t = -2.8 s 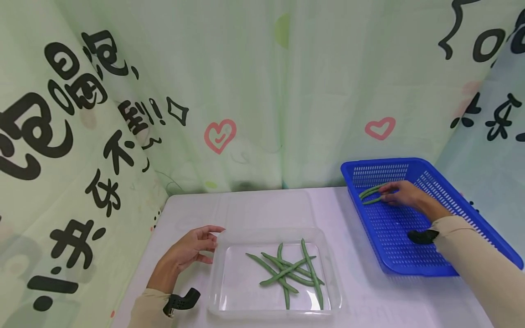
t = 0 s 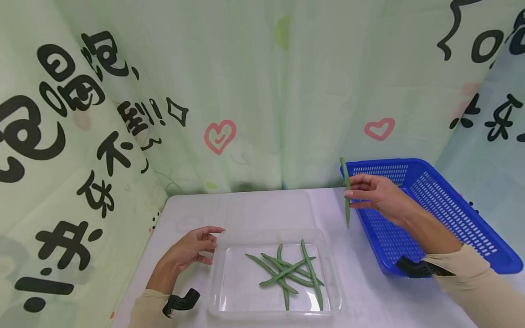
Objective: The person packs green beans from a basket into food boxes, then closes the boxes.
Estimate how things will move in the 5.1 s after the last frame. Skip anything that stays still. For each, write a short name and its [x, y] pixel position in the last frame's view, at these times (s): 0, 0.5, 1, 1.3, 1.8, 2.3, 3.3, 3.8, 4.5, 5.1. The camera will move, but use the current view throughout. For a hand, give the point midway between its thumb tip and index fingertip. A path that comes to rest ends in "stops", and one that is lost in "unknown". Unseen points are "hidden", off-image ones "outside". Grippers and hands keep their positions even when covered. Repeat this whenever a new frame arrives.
green bean: [348, 190] [328, 211] [309, 233] [300, 244] [296, 283] stops
right hand: [352, 189] [331, 208] [312, 229] [305, 242] [303, 252] [317, 235] [348, 197] [361, 184] [377, 178] [380, 182]

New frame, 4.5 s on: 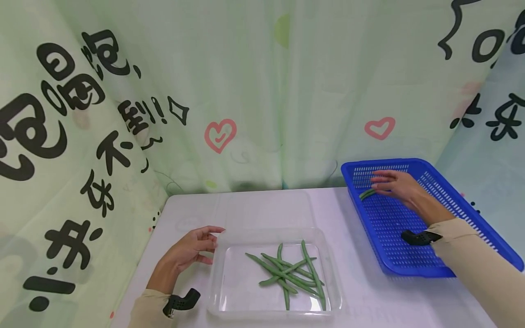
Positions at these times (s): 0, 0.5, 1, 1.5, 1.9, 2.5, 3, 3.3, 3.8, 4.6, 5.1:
green bean: [372, 193] [372, 193] [377, 192] [383, 197] [383, 195] [386, 193] [380, 190] [381, 189] [378, 191] [373, 181] [365, 177]
right hand: [378, 178] [380, 182] [383, 189] [388, 194] [391, 189] [393, 182] [386, 176] [385, 177] [382, 177] [375, 170] [368, 166]

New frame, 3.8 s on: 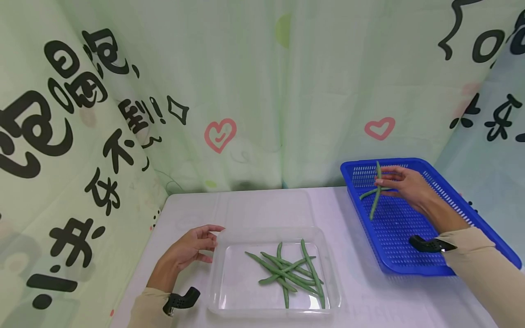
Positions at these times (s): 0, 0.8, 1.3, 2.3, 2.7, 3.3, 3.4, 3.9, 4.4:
green bean: [378, 190] [373, 180] [365, 177] [328, 208] [309, 235] [302, 278] stops
right hand: [382, 176] [375, 169] [368, 165] [328, 195] [305, 222] [309, 230] [315, 224] [340, 195] [360, 179]

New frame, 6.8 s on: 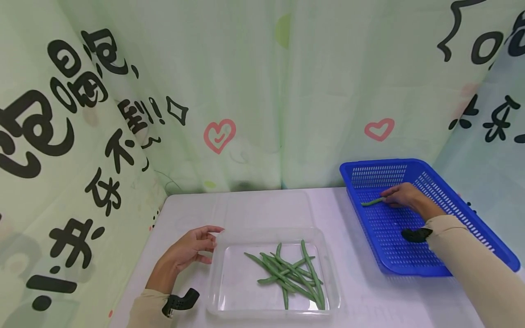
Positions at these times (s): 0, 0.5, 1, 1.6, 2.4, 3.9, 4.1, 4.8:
green bean: [382, 199] [382, 193] [384, 190] [384, 183] [374, 176] [327, 212] [317, 221] [290, 252]
right hand: [387, 198] [388, 191] [388, 185] [386, 179] [377, 173] [330, 205] [320, 215] [292, 248]

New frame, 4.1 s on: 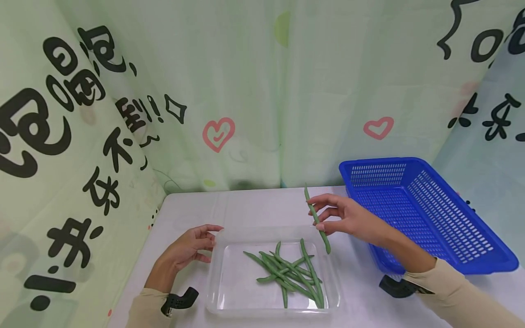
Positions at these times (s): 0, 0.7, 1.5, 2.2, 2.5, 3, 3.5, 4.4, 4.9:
green bean: [316, 220] [289, 251] [284, 265] stops
translucent plastic lid: [264, 210] [264, 210] [264, 210] [264, 210] [264, 210] [264, 210] [265, 210] [264, 196] [265, 209]
left hand: [226, 234] [226, 235] [226, 234] [226, 226] [224, 218] [225, 209] [224, 205] [216, 196] [224, 202]
right hand: [319, 214] [291, 247] [300, 219] [320, 202] [321, 203] [321, 203] [320, 204] [322, 192] [320, 195]

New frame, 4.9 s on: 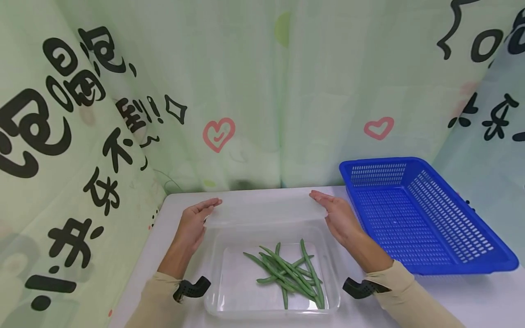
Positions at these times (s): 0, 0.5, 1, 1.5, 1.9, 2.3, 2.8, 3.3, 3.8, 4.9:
translucent plastic lid: [265, 209] [263, 225] [266, 246] [269, 260] [270, 268] stops
left hand: [225, 202] [219, 205] [221, 216] [224, 229] [226, 234] [226, 233] [226, 233] [227, 227] [268, 261] [271, 271]
right hand: [320, 195] [320, 204] [322, 215] [323, 225] [325, 231] [323, 229] [323, 227] [319, 225] [291, 256] [283, 271]

